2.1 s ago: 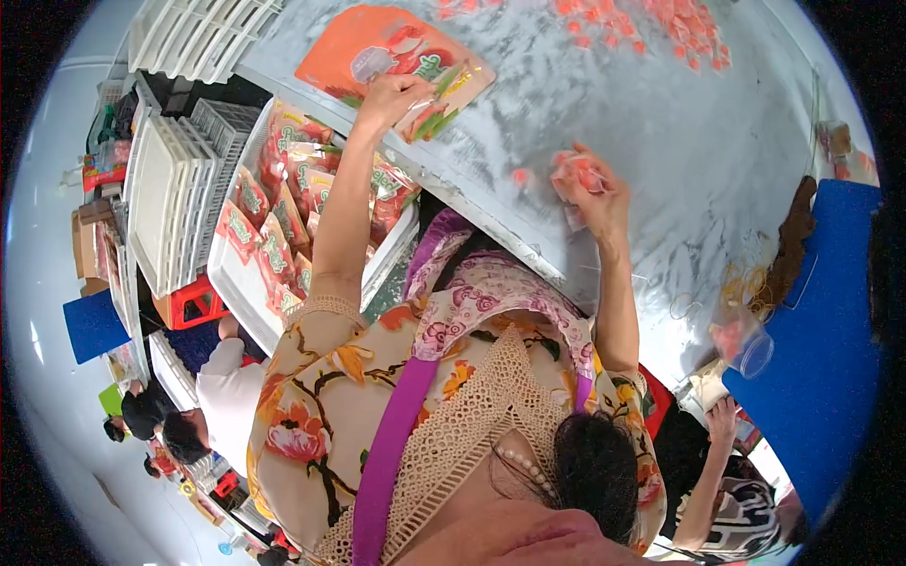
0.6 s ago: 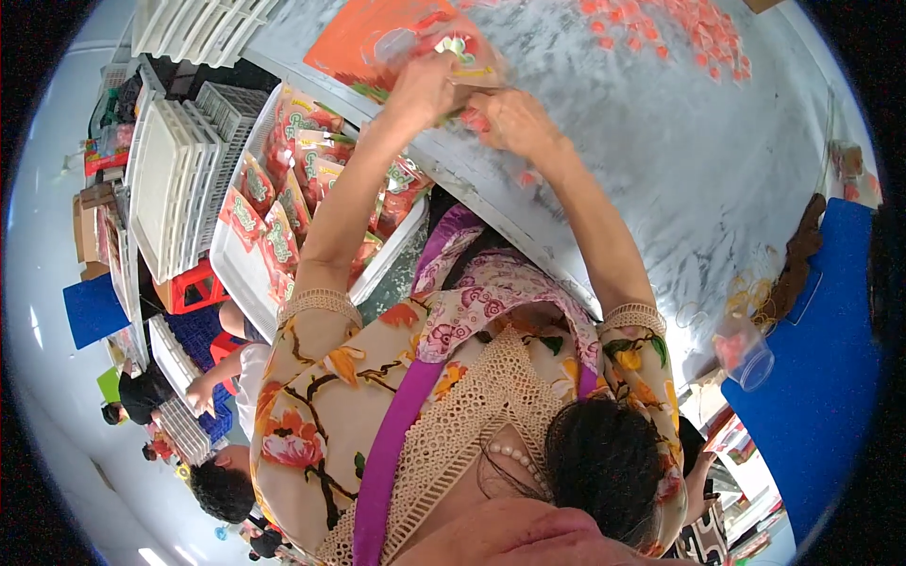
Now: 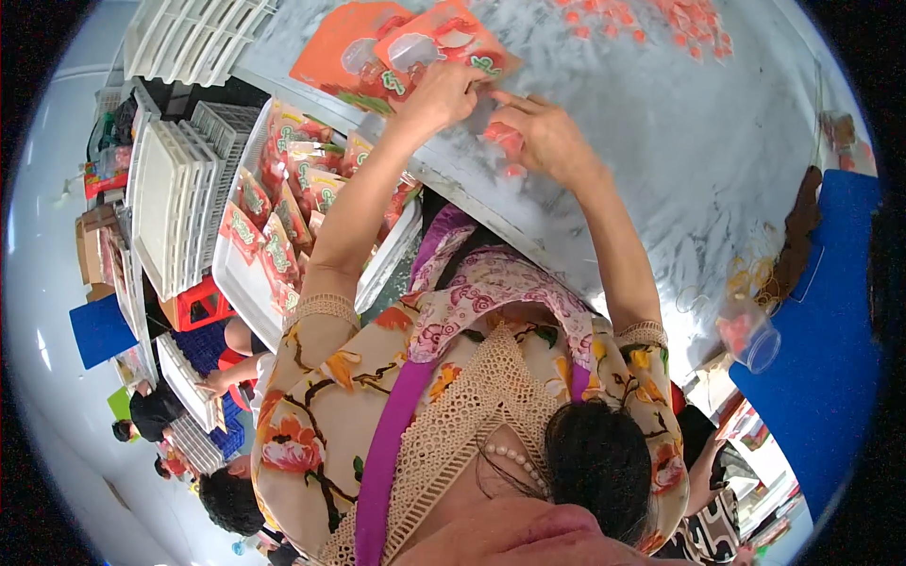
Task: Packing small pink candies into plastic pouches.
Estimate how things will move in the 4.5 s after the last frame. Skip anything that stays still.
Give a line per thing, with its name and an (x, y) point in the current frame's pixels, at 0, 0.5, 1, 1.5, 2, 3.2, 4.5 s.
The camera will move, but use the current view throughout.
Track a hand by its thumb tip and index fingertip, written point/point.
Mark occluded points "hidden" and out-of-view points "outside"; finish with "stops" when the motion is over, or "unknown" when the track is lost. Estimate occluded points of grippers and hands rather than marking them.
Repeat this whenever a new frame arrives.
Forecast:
orange printed candy pouch: (444, 48) (467, 49) (512, 64) (500, 76) (521, 78) (552, 79) (581, 84)
handful of wrapped pink candies: (503, 137) (497, 138) (571, 139) (575, 107) (576, 124) (600, 140) (594, 97)
left hand: (467, 91)/(480, 80) (480, 87)/(498, 78) (504, 82)/(516, 72) (542, 88)/(542, 92) (560, 107)/(583, 95) (576, 113)/(596, 98) (577, 83)/(604, 69)
right hand: (511, 143)/(495, 121) (515, 146)/(496, 121) (548, 154)/(551, 128) (557, 113)/(566, 97) (573, 128)/(577, 117) (610, 125)/(604, 105) (598, 108)/(586, 101)

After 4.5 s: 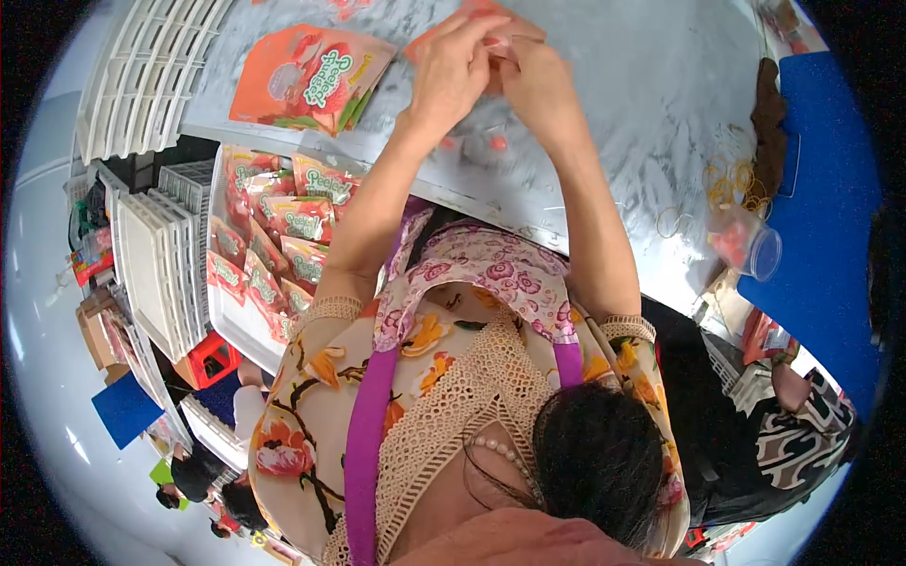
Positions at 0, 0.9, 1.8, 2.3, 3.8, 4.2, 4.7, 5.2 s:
orange printed candy pouch: (477, 38) (447, 45) (483, 59) (451, 75) (366, 148) (335, 168) (237, 141) (224, 207)
handful of wrapped pink candies: (495, 47) (444, 50) hidden hidden hidden hidden hidden hidden
left hand: (472, 39)/(495, 16) (406, 27)/outside (432, 37)/(427, 10) (404, 51)/(410, 49) (354, 137)/(351, 133) (311, 170)/(304, 164) (235, 208)/(217, 219) (228, 255)/(219, 255)
right hand: (501, 55)/(489, 53) (472, 143)/(472, 126) (505, 83)/(515, 69) (503, 60)/(501, 67) (368, 126)/(382, 102) (365, 138)/(366, 119) (246, 135)/(248, 122) (230, 234)/(228, 228)

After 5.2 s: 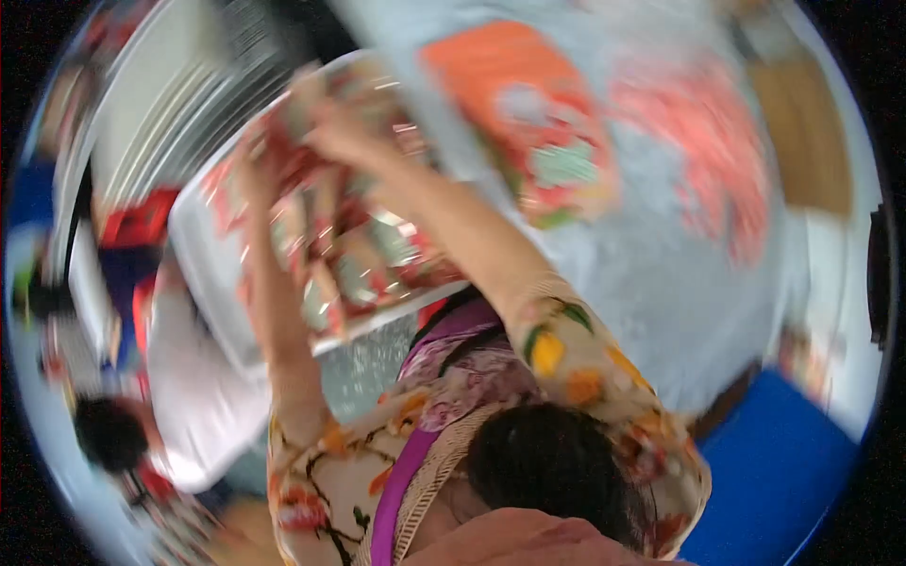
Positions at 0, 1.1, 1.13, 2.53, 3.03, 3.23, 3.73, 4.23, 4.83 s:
bunch of wrapped pink candies: hidden (708, 334) (706, 341) (652, 417) (652, 417) (652, 417) (652, 417) (652, 417) (641, 421)
left hand: (280, 146)/(269, 134) (634, 298)/(654, 289) (637, 299)/(656, 290) (595, 376)/(622, 368) (609, 372)/(631, 372) (631, 360)/(651, 365) (628, 364)/(642, 362) (637, 358)/(658, 344) (598, 382)/(631, 366)
right hand: (311, 136)/(313, 125) (708, 312)/(708, 299) (706, 319)/(706, 305) (650, 404)/(656, 393) (650, 402)/(655, 392) (651, 400)/(656, 391) (647, 397)/(653, 388) (645, 398)/(652, 389) (634, 396)/(644, 383)

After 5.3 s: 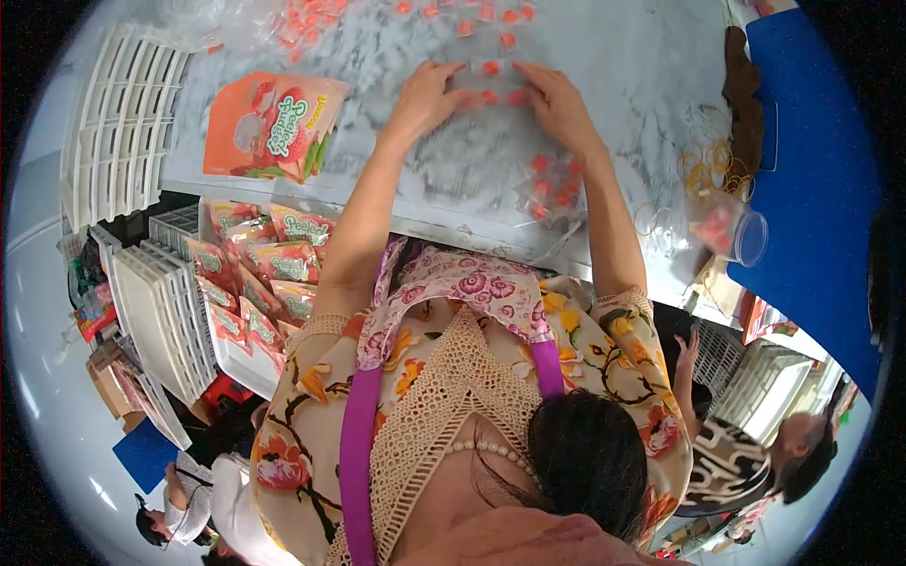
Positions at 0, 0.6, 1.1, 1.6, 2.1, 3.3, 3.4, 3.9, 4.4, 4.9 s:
bunch of wrapped pink candies: (488, 89) (488, 86) (479, 92) (537, 141) stops
bunch of wrapped pink candies: hidden hidden (488, 12) (488, 9) (495, 38) (495, 38) (495, 38) (495, 38) (495, 41) (498, 46)
left hand: (463, 88)/(460, 63) (461, 36)/(467, 20) (468, 109)/(473, 63) (457, 33)/(461, 7) (436, 34)/(443, 13) (436, 51)/(443, 44) (439, 57)/(444, 47) (451, 59)/(452, 25) (450, 62)/(489, 21) (456, 66)/(464, 32)
right hand: (535, 90)/(516, 62) (533, 63)/(502, 39) (519, 86)/(493, 63) (546, 38)/(528, 14) (535, 20)/outside (538, 65)/(534, 24) (539, 65)/(535, 25) (538, 63)/(534, 19) (519, 65)/(509, 18) (529, 75)/(523, 26)

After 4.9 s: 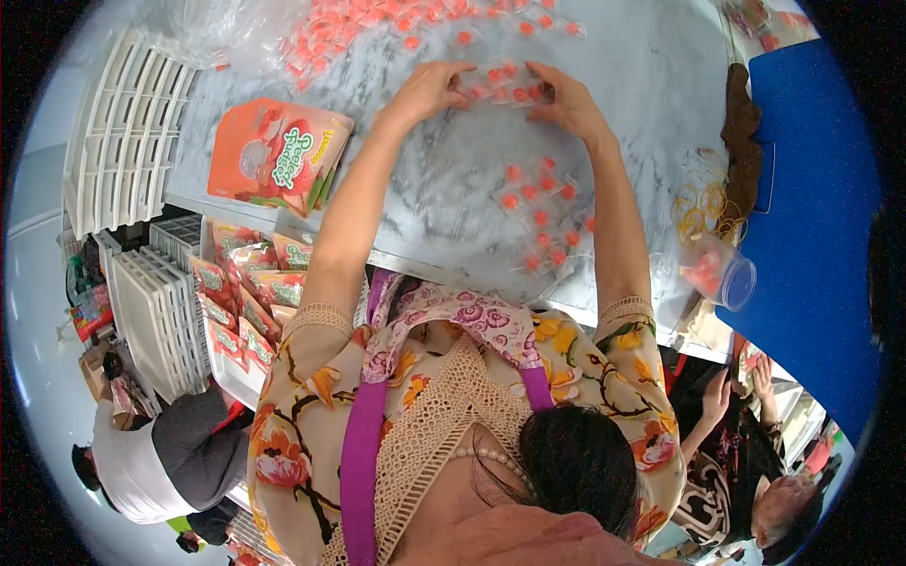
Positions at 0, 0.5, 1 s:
left hand: (461, 105)/(470, 71) (446, 89)/(454, 74) (448, 80)/(452, 63)

